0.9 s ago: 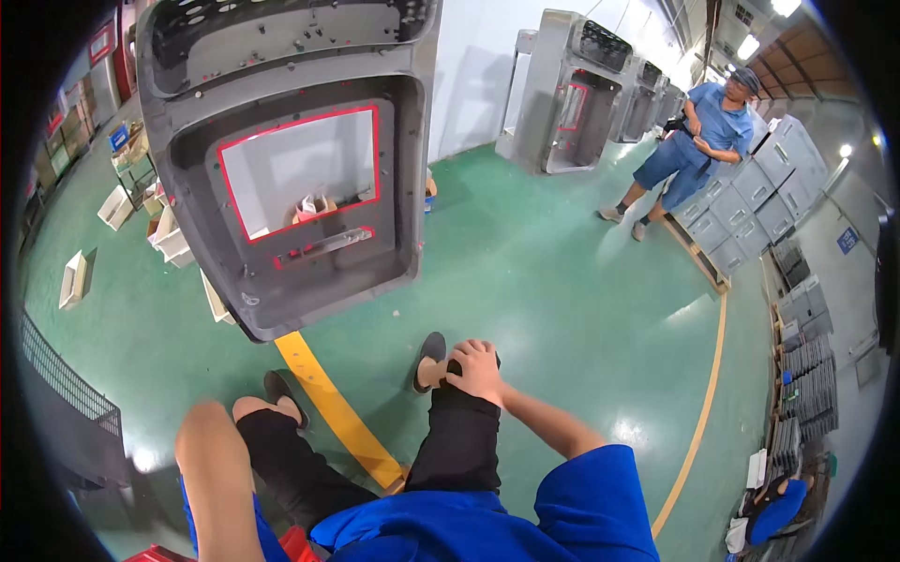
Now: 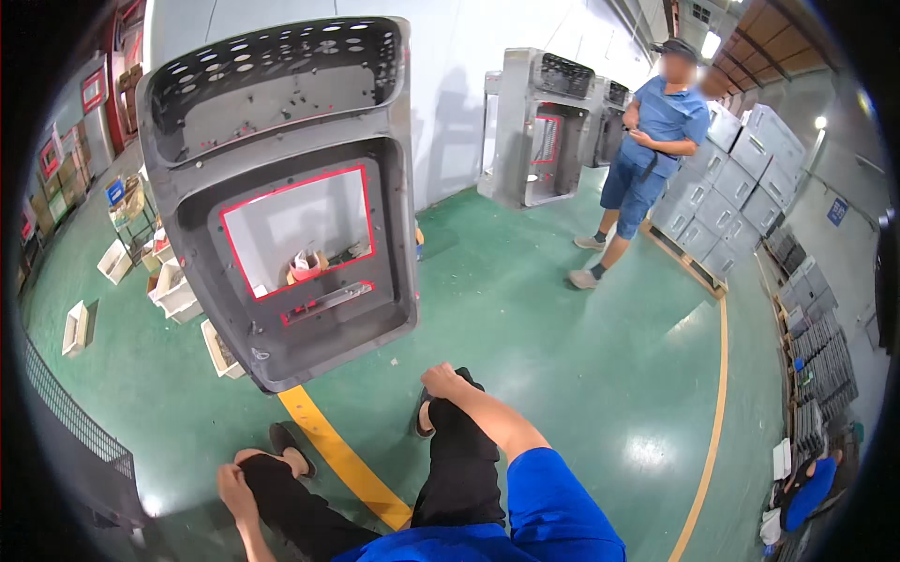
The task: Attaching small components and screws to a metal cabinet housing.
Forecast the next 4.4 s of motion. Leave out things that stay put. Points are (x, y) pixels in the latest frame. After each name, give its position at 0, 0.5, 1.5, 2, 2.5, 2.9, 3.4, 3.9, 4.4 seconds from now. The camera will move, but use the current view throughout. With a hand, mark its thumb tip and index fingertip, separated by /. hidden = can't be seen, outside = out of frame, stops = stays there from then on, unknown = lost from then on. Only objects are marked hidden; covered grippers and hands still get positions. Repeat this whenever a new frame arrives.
left hand: (238, 475)/(234, 473) (250, 448)/(244, 450) (277, 459)/(266, 453) (276, 472)/(254, 462) (314, 500)/(305, 488) (379, 517)/(375, 512) (261, 460)/(250, 464) (268, 474)/(248, 461) (269, 471)/(251, 460)
right hand: (430, 383)/(430, 384) (463, 388)/(469, 383) (451, 399)/(454, 392) (444, 397)/(447, 392) (403, 477)/(404, 473) (404, 497)/(403, 495) (461, 390)/(472, 382) stops

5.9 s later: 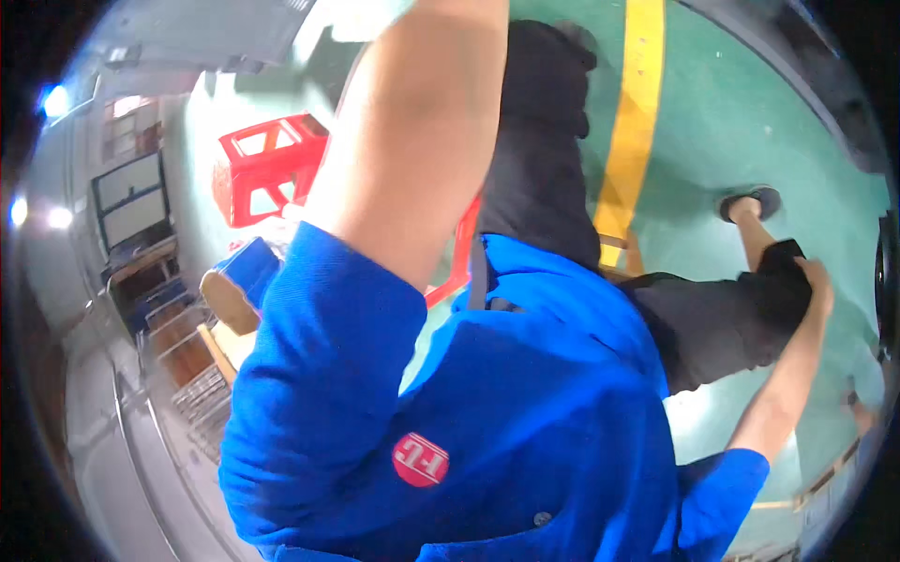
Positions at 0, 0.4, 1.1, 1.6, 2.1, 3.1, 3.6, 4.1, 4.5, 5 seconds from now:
left hand: (557, 25)/(548, 10) (552, 57)/(541, 45) (563, 68)/(554, 54) (543, 45)/(532, 27) (483, 1)/outside (564, 122)/(542, 117) (234, 132)/(247, 144) (301, 239)/(300, 233) (305, 262)/(301, 258) (309, 219)/(306, 234)
right hand: (799, 263)/(809, 274) (793, 253)/(800, 257) (788, 249)/(794, 249) (793, 253)/(797, 260) (799, 261)/(805, 268) (789, 290)/(794, 304) (830, 251)/(826, 251) (819, 273)/(816, 278) (811, 264)/(816, 275) (811, 245)/(815, 237)

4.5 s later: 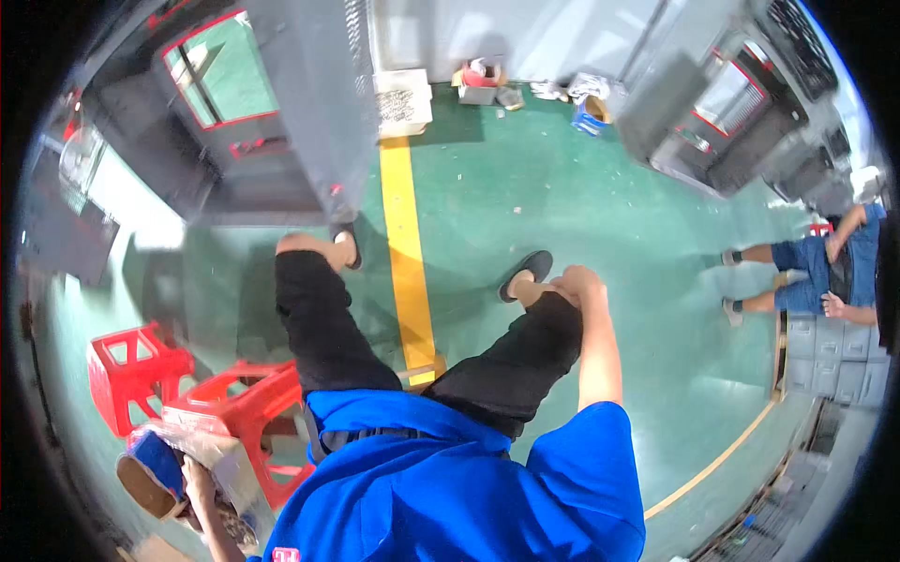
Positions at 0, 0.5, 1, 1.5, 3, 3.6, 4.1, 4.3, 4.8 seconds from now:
gray cabinet housing with red-trimmed window: (724, 110) (724, 110) (724, 110) (724, 110) (724, 110) (724, 110) (724, 110) (724, 110) (608, 77)
handful of small metal screws: hidden (204, 426) (435, 314) (425, 291) (413, 305) (422, 304) (421, 298) stops
left hand: (207, 468)/(202, 465) (214, 407)/(215, 416) (454, 280)/(459, 296) (431, 259)/(434, 280) (420, 281)/(422, 294) (427, 277)/(428, 291) stops
right hand: (552, 285)/(566, 286) (530, 279)/(535, 270) (468, 295)/(471, 283) (503, 222)/(504, 220) (562, 109)/(567, 107) (545, 108)/(549, 104) (565, 161)/(568, 160) (571, 181)/(575, 180) (574, 185)/(578, 183)

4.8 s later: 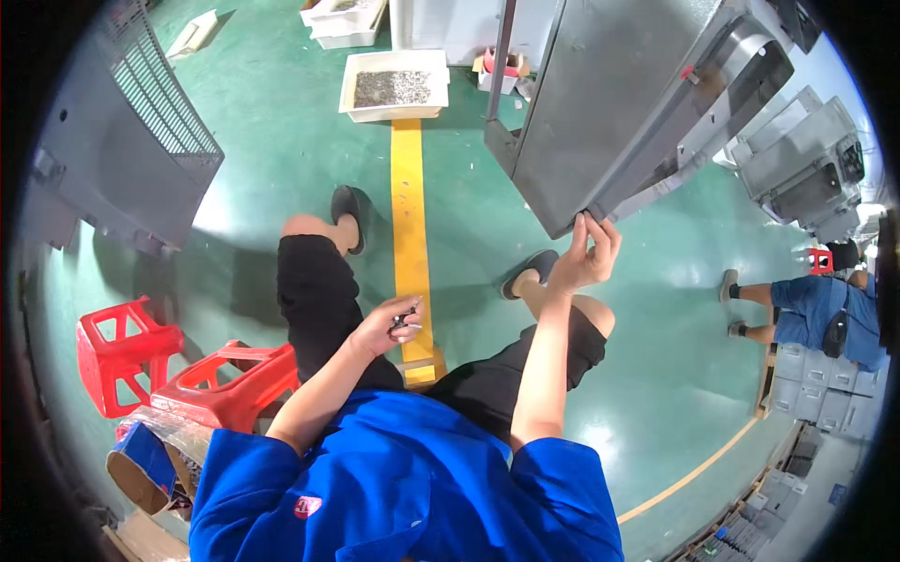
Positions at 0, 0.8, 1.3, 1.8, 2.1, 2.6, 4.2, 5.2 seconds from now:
gray cabinet housing with red-trimmed window: (640, 101) outside outside outside (578, 25) (564, 31) (491, 6) (397, 36)
handful of small metal screws: (404, 322) (439, 252) (471, 192) (455, 231) (446, 255) (431, 295) (475, 305) (452, 302)
left hand: (412, 296)/(412, 313) (499, 237)/(493, 261) (481, 161)/(490, 129) (462, 183)/(465, 142) (447, 186)/(460, 155) (442, 253)/(461, 225) (481, 286)/(494, 285) (459, 279)/(472, 273)
right hand: (580, 218)/(586, 218) (512, 244)/(503, 225) unknown

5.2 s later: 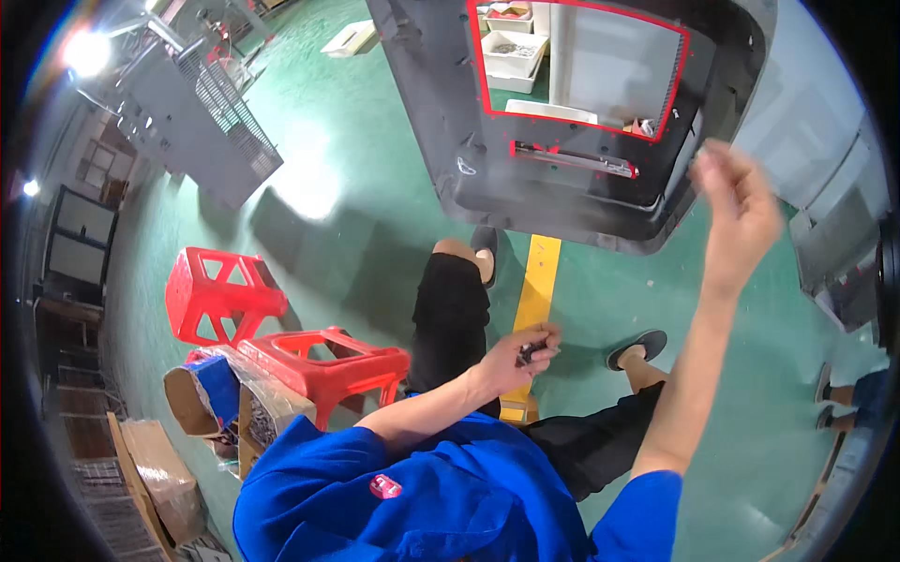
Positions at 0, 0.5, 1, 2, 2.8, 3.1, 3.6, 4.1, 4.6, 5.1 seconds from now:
gray cabinet housing with red-trimmed window: (577, 98) (577, 98) (577, 98) (577, 98) (577, 98) (417, 36) (412, 53) (415, 55) (414, 34) (397, 17)
handful of small metal screws: (530, 351) (525, 328) hidden hidden hidden hidden hidden hidden hidden hidden
left hand: (543, 334)/(556, 332) (537, 309)/(547, 302) (453, 281)/(453, 312) (335, 404)/(339, 426) (396, 231)/(401, 219) (422, 213)/(414, 182) (426, 240)/(413, 198) (444, 255)/(432, 217) (445, 260)/(434, 218) (450, 247)/(436, 204)
right hand: (706, 161)/(708, 153) (552, 318)/(559, 309) (520, 285)/(520, 278) (224, 402)/(217, 397) (311, 172)/(310, 168) (353, 113)/(354, 111) (348, 123)/(342, 121) (363, 154)/(359, 155) (361, 162)/(361, 161) (353, 160)/(351, 157)

